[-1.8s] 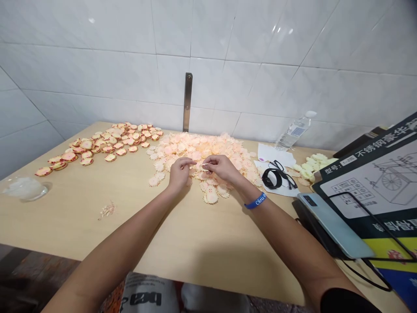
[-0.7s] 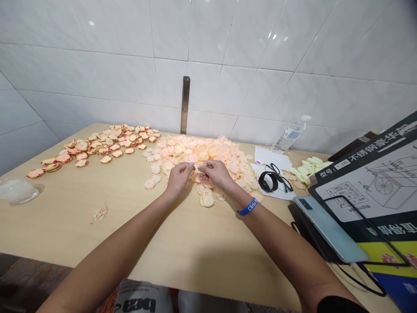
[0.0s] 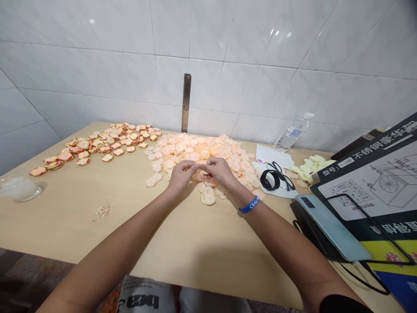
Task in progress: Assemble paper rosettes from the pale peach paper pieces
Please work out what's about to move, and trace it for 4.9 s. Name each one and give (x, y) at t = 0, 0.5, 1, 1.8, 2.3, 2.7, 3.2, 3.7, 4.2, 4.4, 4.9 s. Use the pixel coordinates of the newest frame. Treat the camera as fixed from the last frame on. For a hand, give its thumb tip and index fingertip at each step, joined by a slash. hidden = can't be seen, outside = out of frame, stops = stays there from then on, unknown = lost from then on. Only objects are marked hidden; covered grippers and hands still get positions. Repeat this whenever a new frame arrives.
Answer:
layered peach paper rosette: (199, 166) (198, 168) (196, 168) (191, 167) (197, 174) (215, 179) (216, 185) (216, 186) (221, 187) (218, 189) (217, 189)
left hand: (199, 165)/(199, 170) (198, 168)/(198, 173) (183, 157)/(186, 159) (194, 161)/(187, 176) (177, 152)/(179, 165) (213, 179)/(211, 175) (219, 187)/(211, 193) (217, 180)/(212, 193) (222, 192)/(225, 179) (199, 164)/(203, 167) (222, 189)/(214, 191)
right hand: (195, 166)/(208, 170) (195, 168)/(204, 170) (212, 157)/(208, 150) (192, 170)/(193, 169) (195, 177)/(202, 177) (215, 183)/(214, 182) (218, 188)/(216, 183) (217, 187)/(220, 193) (218, 186)/(223, 200) (221, 184)/(224, 198) (222, 185)/(223, 198)

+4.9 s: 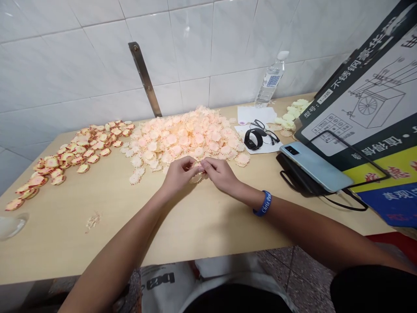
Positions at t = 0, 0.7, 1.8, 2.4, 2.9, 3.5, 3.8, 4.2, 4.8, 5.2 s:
layered peach paper rosette: (198, 167) (195, 166) (199, 163) (202, 162) (202, 157) (200, 161) (200, 164) (198, 164) (198, 169) (201, 163)
left hand: (203, 166)/(196, 170) (194, 159)/(193, 172) (197, 163)/(196, 166) (190, 156)/(185, 161) (170, 149)/(170, 148) (194, 160)/(196, 158) (199, 165)/(201, 166) (198, 165)/(196, 168) (202, 173)/(192, 173) (178, 150)/(172, 157)
right hand: (202, 162)/(206, 174) (198, 167)/(206, 176) (203, 162)/(208, 172) (206, 161)/(213, 170) (209, 160)/(215, 168) (205, 162)/(209, 171) (200, 164)/(206, 174) (199, 166)/(206, 175) (198, 166)/(206, 178) (202, 159)/(209, 174)

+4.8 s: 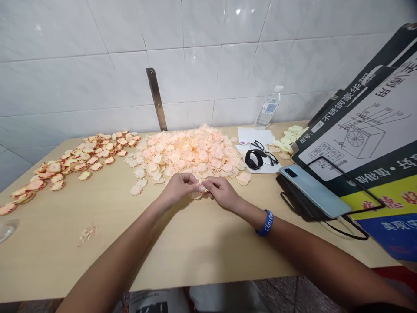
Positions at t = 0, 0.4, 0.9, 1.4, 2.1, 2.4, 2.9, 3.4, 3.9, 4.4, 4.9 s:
left hand: (206, 190)/(196, 189) (184, 166)/(177, 172) (207, 184)/(205, 183) (189, 170)/(188, 174) (174, 161)/(176, 170) (199, 176)/(194, 190) (184, 169)/(187, 161) (200, 180)/(201, 182) (202, 181)/(203, 182) (201, 184)/(199, 189) (186, 172)/(186, 178)

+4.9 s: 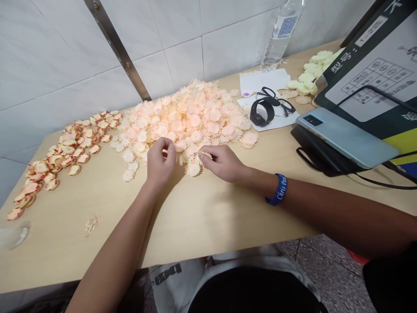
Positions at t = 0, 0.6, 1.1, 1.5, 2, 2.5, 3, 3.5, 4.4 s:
layered peach paper rosette: (205, 156) (205, 153) (202, 167) (197, 165) (194, 177) (200, 158) (203, 157) (208, 179) (209, 178)
left hand: (174, 146)/(176, 154) (180, 145)/(180, 154) (115, 157)/(121, 166) (87, 238)/(80, 229) (155, 241)/(148, 221) (179, 180)/(177, 165) (181, 162)/(188, 159) (181, 152)/(185, 144) (169, 177)/(174, 165)
right hand: (200, 156)/(209, 165) (200, 151)/(209, 162) (196, 166)/(208, 176) (197, 159)/(211, 171) (189, 174)/(183, 177) (197, 154)/(191, 154) (197, 151)/(194, 158) (205, 179)/(194, 177) (202, 177)/(193, 170)

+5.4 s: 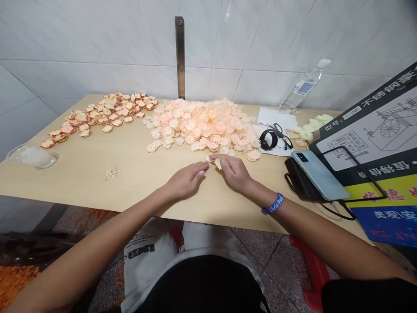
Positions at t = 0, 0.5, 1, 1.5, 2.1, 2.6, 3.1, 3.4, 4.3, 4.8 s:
layered peach paper rosette: (218, 163) (208, 170) (189, 173) (190, 189) (210, 169) (112, 174) (124, 167) (130, 156) (190, 176) (195, 142)
left hand: (200, 168)/(204, 161) (189, 179)/(190, 167) (189, 210)/(174, 175) (143, 182)/(130, 164) (160, 171)/(150, 155) (90, 189)/(81, 181) (107, 181)/(101, 167) (133, 181)/(111, 165) (129, 174)/(136, 167) (183, 162)/(183, 152)
right hand: (220, 157)/(209, 158) (209, 164)/(196, 163) (191, 168)/(177, 165) (189, 190)/(187, 175) (206, 163)/(195, 156) (114, 167)/(118, 158) (120, 161)/(115, 163) (127, 154)/(115, 154) (188, 171)/(180, 167) (196, 137)/(191, 142)

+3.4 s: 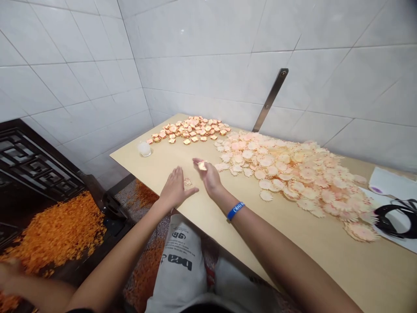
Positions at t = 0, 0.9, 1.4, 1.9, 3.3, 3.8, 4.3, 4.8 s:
layered peach paper rosette: (202, 166) (257, 212) (268, 176) (290, 208) hidden (238, 173) (252, 181) (305, 197)
left hand: (196, 189)/(183, 168) (207, 184)/(211, 180) (250, 192)/(250, 182) (260, 200)/(265, 191) (154, 200)/(158, 184) (220, 189)/(219, 167) (219, 183)/(224, 171) (316, 198)/(313, 197)
right hand: (202, 164)/(191, 160) (259, 206)/(246, 196) (273, 172)/(261, 174) (291, 202)/(279, 192) unknown

